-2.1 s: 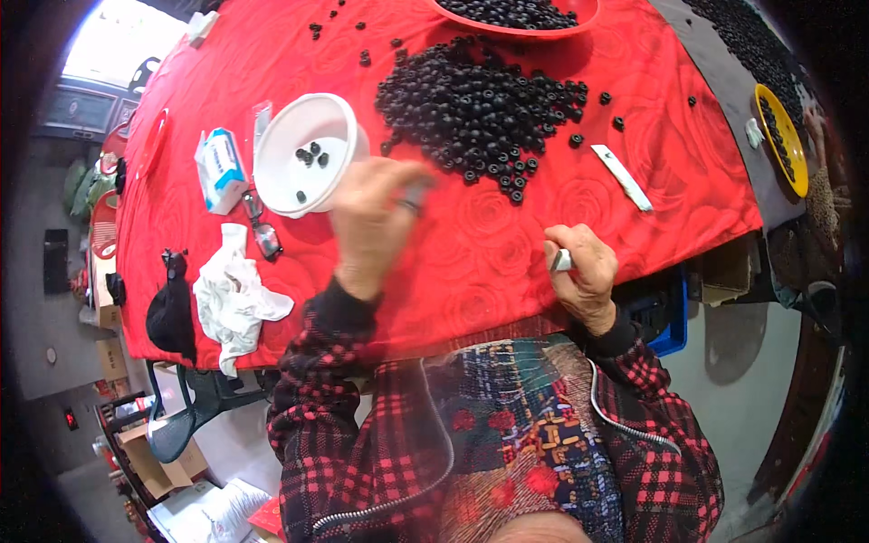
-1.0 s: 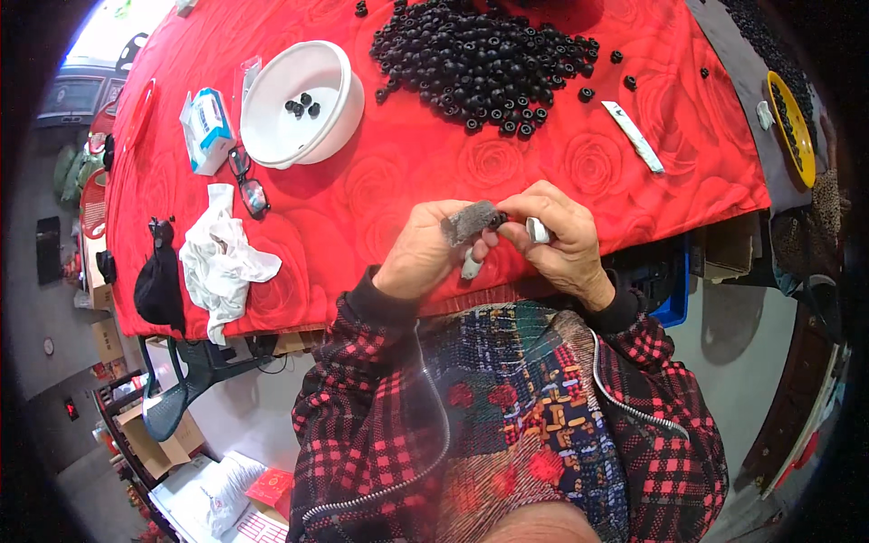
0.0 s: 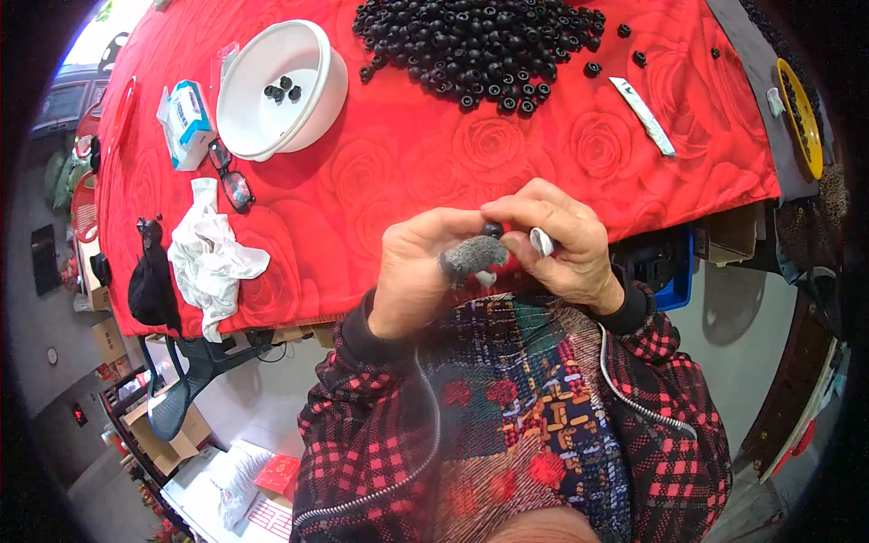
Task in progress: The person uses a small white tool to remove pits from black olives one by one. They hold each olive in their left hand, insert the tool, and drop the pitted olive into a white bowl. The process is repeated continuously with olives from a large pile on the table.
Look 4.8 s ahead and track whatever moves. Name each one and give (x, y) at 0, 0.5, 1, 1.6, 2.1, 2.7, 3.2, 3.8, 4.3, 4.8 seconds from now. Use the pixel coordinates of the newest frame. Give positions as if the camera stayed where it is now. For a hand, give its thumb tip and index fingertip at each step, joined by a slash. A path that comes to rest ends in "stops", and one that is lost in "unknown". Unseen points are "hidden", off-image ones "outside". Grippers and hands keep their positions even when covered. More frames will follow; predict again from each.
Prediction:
small white-handled blade tool: (542, 242) (569, 269) (547, 219) (518, 212) (516, 215) (541, 243) (534, 225) (524, 292) (531, 227) (504, 223)
small black olive-like piece: (493, 231) (509, 237) (501, 225) (505, 226) (504, 227) (466, 193) (490, 223) (485, 249) (476, 242) (486, 241)
left hand: (480, 242)/(487, 215) (488, 242)/(506, 224) (485, 237)/(501, 213) (486, 239)/(497, 215) (482, 241)/(498, 219) (453, 211)/(466, 191) (476, 243)/(478, 216) (482, 270)/(497, 232) (450, 241)/(484, 228) (459, 238)/(488, 224)
right hand: (505, 241)/(494, 210) (509, 253)/(517, 224) (538, 235)/(533, 197) (527, 223)/(519, 196) (524, 227)/(516, 203) (531, 259)/(524, 235) (496, 245)/(491, 214) (500, 276)/(491, 230) (524, 252)/(511, 208) (512, 236)/(500, 211)

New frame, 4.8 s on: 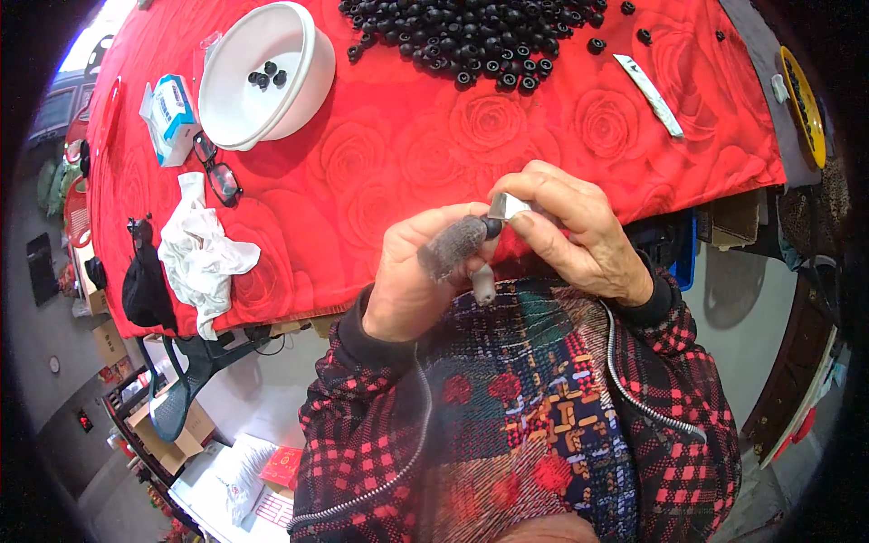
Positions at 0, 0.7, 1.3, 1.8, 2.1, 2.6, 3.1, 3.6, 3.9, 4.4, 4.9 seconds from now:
small white-handled blade tool: (508, 206) (508, 212) (507, 194) (510, 192) (509, 195) (512, 218) (554, 185) (541, 177) (537, 180) (537, 178) (557, 202)
small black olive-like piece: (490, 227) (489, 216) (490, 213) (491, 212) (490, 212) (495, 203) (353, 137) (243, 102) stops
small black olive-like piece: (463, 80) (463, 80) (463, 80) (463, 80) (463, 80) (463, 80) (463, 80) (463, 80) (464, 74) (470, 121) (476, 185)
left hand: (460, 223)/(491, 208) (463, 210)/(492, 201) (461, 206)/(488, 197) (463, 206)/(492, 199) (464, 212)/(490, 199) (473, 207)/(494, 207) (278, 131)/(280, 106) (446, 94)/(437, 80) (471, 91)/(459, 70) (428, 142)/(424, 127) (448, 174)/(474, 162)
right hand: (518, 220)/(503, 194) (516, 226)/(507, 202) (518, 208)/(505, 183) (519, 210)/(508, 183) (519, 211)/(508, 185) (506, 228)/(502, 186) (535, 177)/(541, 165) (544, 180)/(544, 157) (543, 182)/(542, 160) (541, 183)/(541, 159) (507, 210)/(512, 176)

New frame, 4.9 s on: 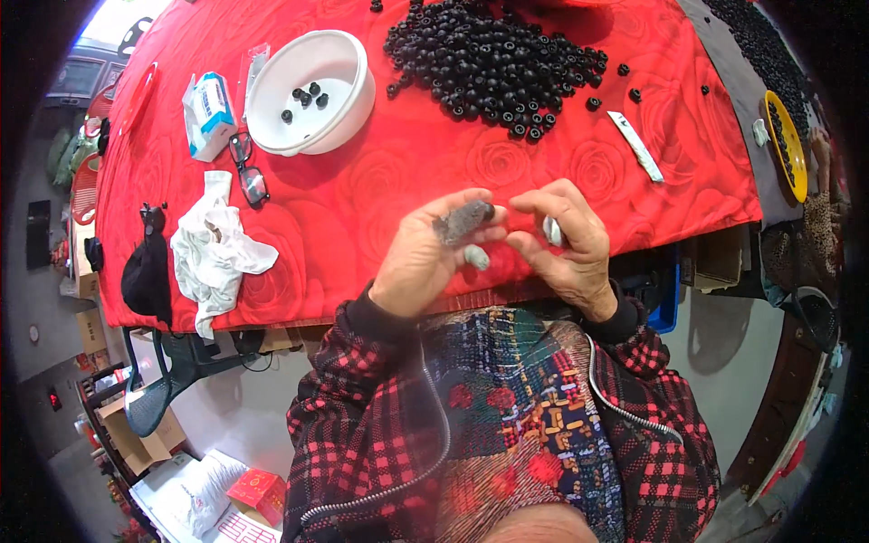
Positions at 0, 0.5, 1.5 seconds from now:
small white-handled blade tool: (553, 231) (537, 287) (536, 230)
small black olive-like piece: (487, 212) (498, 285) (510, 241)
left hand: (463, 202)/(485, 196) (489, 284)/(504, 278) (486, 252)/(506, 236)
right hand: (511, 236)/(517, 206) (498, 300)/(496, 271) (541, 239)/(528, 216)

